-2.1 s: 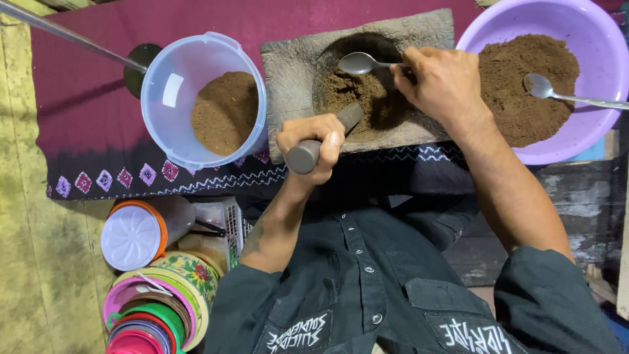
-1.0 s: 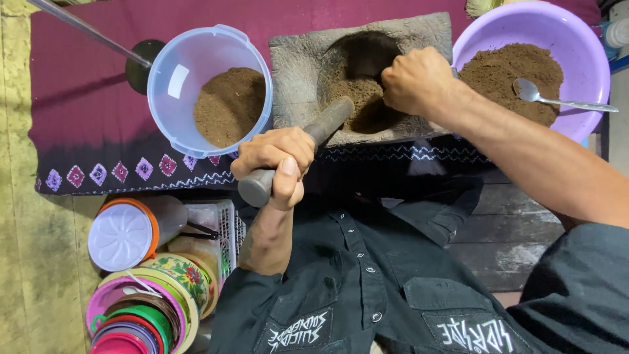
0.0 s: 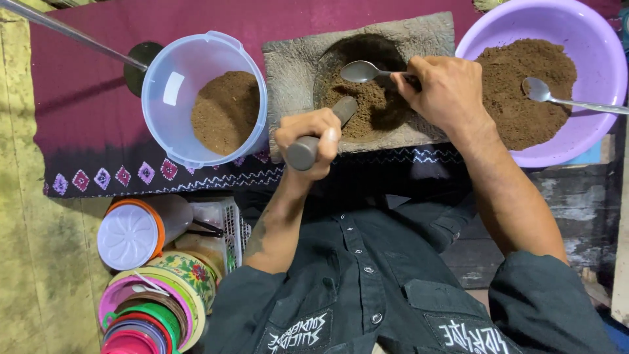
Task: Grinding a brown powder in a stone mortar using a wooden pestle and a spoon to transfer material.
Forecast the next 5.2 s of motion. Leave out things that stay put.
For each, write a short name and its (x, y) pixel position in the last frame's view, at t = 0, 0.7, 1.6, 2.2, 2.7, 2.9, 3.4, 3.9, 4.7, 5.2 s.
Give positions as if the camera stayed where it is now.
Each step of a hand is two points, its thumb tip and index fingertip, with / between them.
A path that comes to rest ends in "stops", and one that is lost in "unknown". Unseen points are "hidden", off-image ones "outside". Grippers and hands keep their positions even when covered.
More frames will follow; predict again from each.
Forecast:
dark gray pestle: (327, 125) (315, 155) (315, 126) (309, 134) (312, 134) (309, 133) (278, 151) (272, 165) (308, 126) (322, 133)
metal spoon: (389, 74) (390, 71) (389, 71) (386, 73) (384, 75) (395, 98) (388, 100) (382, 102) (385, 75) (386, 72)
left hand: (334, 130)/(328, 149) (331, 168)/(320, 187) (307, 130)/(305, 148) (308, 132)/(308, 150) (309, 133)/(309, 148) (305, 131)/(304, 149) (264, 164)/(263, 180) (256, 197)/(255, 206) (303, 114)/(300, 136) (322, 130)/(318, 149)
right hand: (392, 75)/(422, 83) (393, 71)/(418, 77) (394, 72)/(421, 80) (404, 81)/(426, 90) (393, 75)/(388, 57) (402, 86)/(428, 95) (396, 93)/(418, 94) (387, 102)/(396, 90) (391, 75)/(415, 80) (391, 74)/(417, 79)

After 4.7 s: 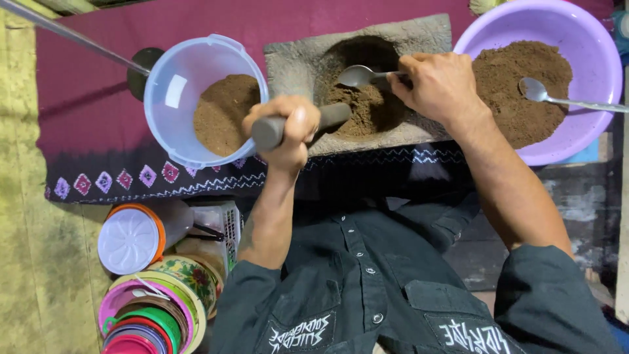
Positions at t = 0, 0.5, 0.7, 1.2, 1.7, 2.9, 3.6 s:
dark gray pestle: (311, 120) (324, 127) (326, 135) (348, 134) (313, 160) (277, 146) (273, 140)
metal spoon: (385, 75) (387, 72) (388, 73) (387, 71) (387, 72) (396, 61) hidden
left hand: (305, 108)/(302, 130) (324, 124)/(320, 143) (326, 126)/(319, 149) (356, 133)/(345, 161) (319, 179)/(310, 204) (259, 170)/(246, 175) (206, 163)/(225, 172)
right hand: (391, 75)/(415, 80) (391, 74)/(416, 79) (393, 73)/(418, 76) (396, 81)/(411, 78) (397, 84)/(412, 80) (400, 63)/(422, 56) (392, 82)/(411, 83)

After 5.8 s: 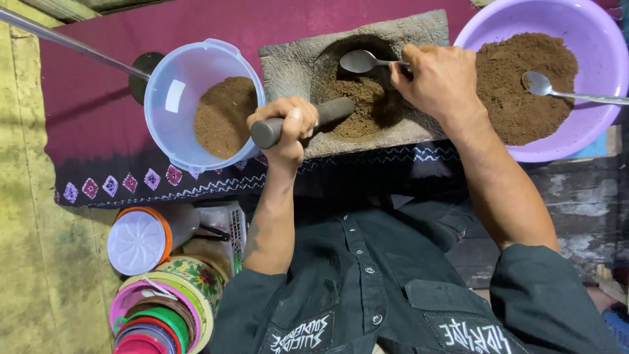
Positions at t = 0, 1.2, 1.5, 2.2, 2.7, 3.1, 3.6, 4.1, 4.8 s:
dark gray pestle: (310, 118) (309, 150) (347, 139) (318, 132) (274, 148) (262, 146) (260, 148) (259, 150) (263, 146)
metal spoon: (388, 63) (386, 62) (385, 63) (385, 61) (386, 60) (397, 63) (388, 60) (394, 77) (379, 102)
left hand: (302, 113)/(302, 135) (300, 155)/(299, 176) (360, 141)/(356, 161) (329, 138)/(322, 156) (241, 169)/(244, 179) (196, 171)/(212, 181) (198, 174)/(216, 184) stops
right hand: (391, 63)/(415, 70) (390, 63)/(416, 71) (388, 63)/(415, 68) (389, 61)/(414, 69) (390, 61)/(413, 68) (397, 62)/(422, 66) (404, 61)/(411, 51) (396, 72)/(421, 79) (381, 104)/(398, 98)

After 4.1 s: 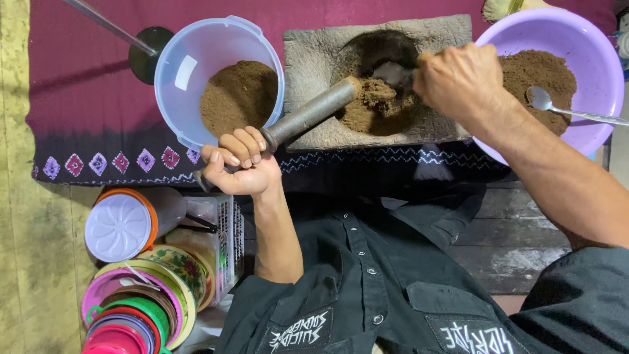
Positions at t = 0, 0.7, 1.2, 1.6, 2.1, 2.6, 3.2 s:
dark gray pestle: (281, 132) (284, 128) (287, 129) (301, 128) (336, 110) (346, 129) (359, 134)
metal spoon: (416, 74) (397, 97) (407, 96) (416, 65) stops
left hand: (219, 152)/(236, 164) (219, 151)/(236, 163) (228, 151)/(243, 163) (265, 144)/(267, 158) (336, 108)/(328, 131) (348, 140)/(338, 161) (359, 144)/(350, 166)
right hand: (419, 68)/(442, 79) (399, 99)/(416, 95) (406, 94)/(430, 103) (415, 65)/(439, 72) stops

